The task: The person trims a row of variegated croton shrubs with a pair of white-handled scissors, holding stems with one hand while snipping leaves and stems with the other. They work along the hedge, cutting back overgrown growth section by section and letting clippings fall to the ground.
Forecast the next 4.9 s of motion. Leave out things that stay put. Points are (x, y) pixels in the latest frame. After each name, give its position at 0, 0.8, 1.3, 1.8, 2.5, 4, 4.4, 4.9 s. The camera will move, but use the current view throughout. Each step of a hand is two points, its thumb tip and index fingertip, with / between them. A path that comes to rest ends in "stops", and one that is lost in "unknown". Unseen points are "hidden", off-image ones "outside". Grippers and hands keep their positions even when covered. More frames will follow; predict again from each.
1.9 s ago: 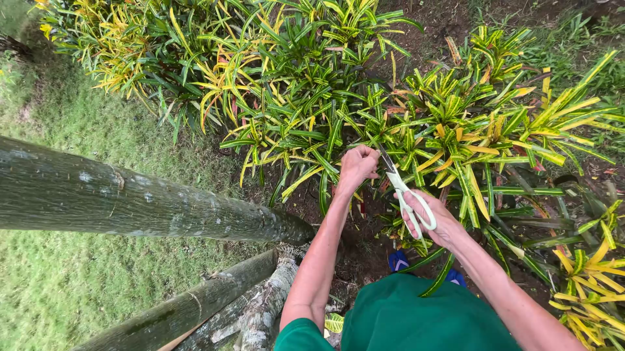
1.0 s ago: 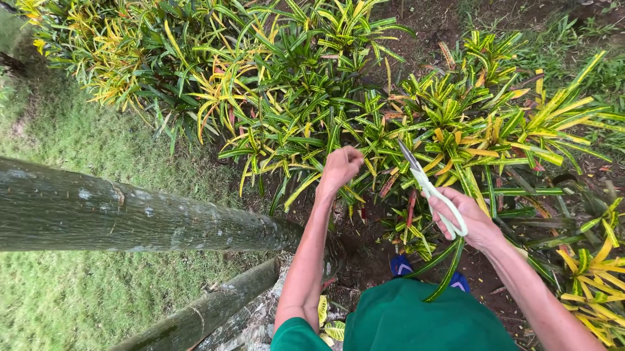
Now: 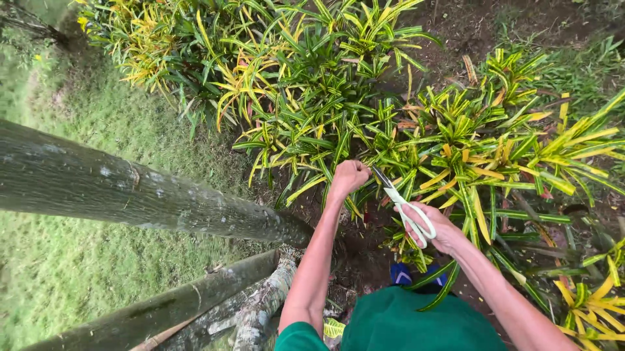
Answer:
white-handled scissors: (400, 203) (399, 198) (396, 198) (390, 180) (386, 176) (398, 195) (382, 197) (379, 200)
left hand: (362, 172)/(368, 172) (365, 175)/(373, 174) (363, 174)/(371, 175) (343, 138)/(337, 126) (341, 145)/(346, 143) (344, 177)/(335, 189) (337, 190)/(338, 193) (327, 196)/(332, 198)
right hand: (405, 206)/(396, 212) (401, 205)/(401, 210) (394, 206)/(395, 210) (388, 202)/(397, 182) (385, 205)/(396, 173) (398, 211)/(403, 199) (389, 209)/(381, 204) (385, 210)/(384, 206)

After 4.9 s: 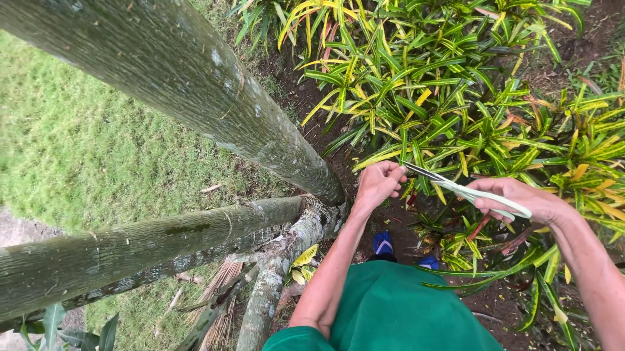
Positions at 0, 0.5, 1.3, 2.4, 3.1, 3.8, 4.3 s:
white-handled scissors: (463, 191) (460, 181) (452, 214) (433, 209) (433, 198) (424, 198) (450, 182)
left hand: (402, 168)/(403, 171) (397, 163)/(397, 171) (385, 184)/(382, 189) (379, 193)/(376, 193) (386, 161)/(379, 157) (384, 170)/(381, 169) (363, 167)/(366, 155)
right hand: (472, 205)/(463, 198) (471, 196)/(463, 191) (468, 228)/(456, 223) (442, 227)/(435, 221) (441, 206)/(428, 210) (433, 208)/(419, 209) (463, 191)/(439, 188)

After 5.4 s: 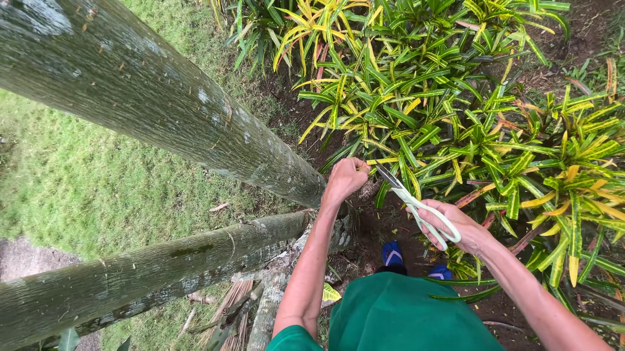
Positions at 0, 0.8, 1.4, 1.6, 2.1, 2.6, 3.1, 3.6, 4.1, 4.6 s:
white-handled scissors: (413, 203) (435, 204) (482, 180) (484, 181) (475, 174) (480, 197) (461, 207) (467, 204) (464, 204) (442, 206)
left hand: (367, 170)/(366, 170) (376, 162)/(371, 170) (441, 125)/(441, 117) (437, 122)/(439, 122) (440, 122)/(442, 121) (414, 126)/(428, 125) (398, 160)/(411, 161) (399, 152)/(412, 148) (411, 163)/(398, 166) (389, 172)/(388, 176)
right hand: (418, 210)/(410, 214) (441, 220)/(432, 214) (475, 206)/(489, 183) (477, 208)/(489, 182) (465, 197)/(481, 173) (469, 223)/(488, 199) (453, 233)/(473, 211) (459, 233)/(476, 208) (457, 227)/(467, 205) (451, 217)/(447, 221)

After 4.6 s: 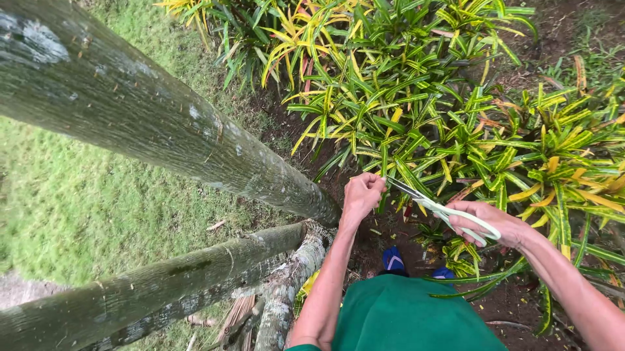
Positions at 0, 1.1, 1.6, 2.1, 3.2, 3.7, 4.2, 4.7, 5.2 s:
white-handled scissors: (437, 209) (441, 178) (427, 182) (411, 182) (416, 163) (406, 166) (399, 169) (396, 168) (430, 160)
left hand: (383, 178)/(382, 182) (361, 158)/(359, 149) (367, 134)/(363, 129) (368, 142)/(369, 147) (365, 138)/(361, 146) (374, 125)/(372, 128) (370, 124)/(371, 126) (374, 130)/(373, 138) (371, 125)/(368, 132)
right hand: (447, 219)/(444, 223) (451, 191)/(440, 188) (436, 194)/(434, 198) (421, 184)/(406, 193) (423, 170)/(409, 173) (416, 169)/(399, 178) (409, 174)/(395, 183) (398, 176)/(389, 178) (428, 171)/(425, 169)

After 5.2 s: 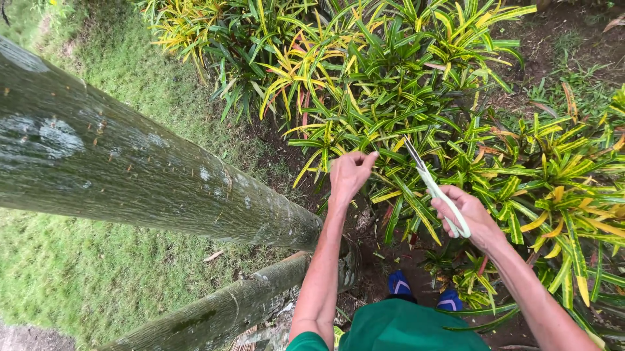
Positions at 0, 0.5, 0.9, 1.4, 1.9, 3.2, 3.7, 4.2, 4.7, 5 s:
white-handled scissors: (434, 188) (430, 192) (431, 181) (434, 182) (407, 177) (476, 181) (469, 177) (483, 186) (463, 183) (464, 182)
left hand: (372, 154)/(369, 160) (396, 149)/(396, 144) (391, 144)/(397, 144) (403, 132)/(397, 135) (369, 141)/(372, 139) (430, 139)/(433, 139) (431, 146)/(436, 145) (423, 154)/(432, 145) (433, 148)/(434, 149) (434, 147)/(430, 147)
right hand: (433, 200)/(429, 196) (423, 214)/(436, 199) (429, 214)/(449, 183) (432, 207)/(447, 181) (404, 207)/(419, 178) (469, 211)/(488, 185) (469, 202)/(481, 176) (478, 218)/(496, 192) (461, 214)/(478, 187) (463, 210)/(477, 185)

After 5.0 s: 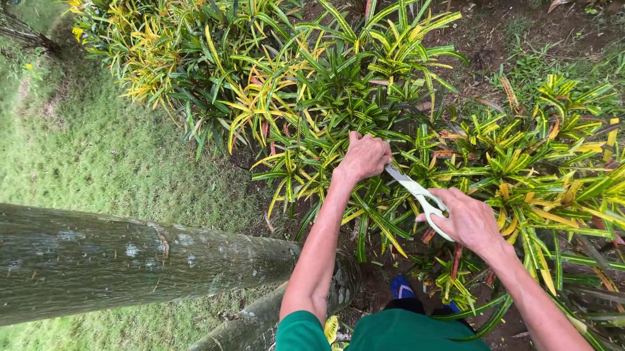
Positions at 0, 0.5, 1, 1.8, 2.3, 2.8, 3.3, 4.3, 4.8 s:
white-handled scissors: (418, 190) (440, 194) (434, 196) (426, 189) (448, 192) (442, 198) (442, 196) (442, 219) (434, 232)
left hand: (388, 159)/(385, 159) (364, 153)/(368, 146) (383, 151)/(386, 147) (384, 163)/(390, 163) (384, 145)/(388, 144) (382, 158)/(384, 156) (401, 167)/(404, 167) (364, 179)/(359, 177) (369, 209)/(367, 214)
right hand: (420, 219)/(432, 192) (434, 224)/(452, 200) (431, 227)/(448, 201) (428, 219)/(440, 187) (444, 225)/(462, 196) (440, 233)/(459, 199) (449, 225)/(460, 192) (450, 252)/(455, 217) (439, 251)/(433, 239)

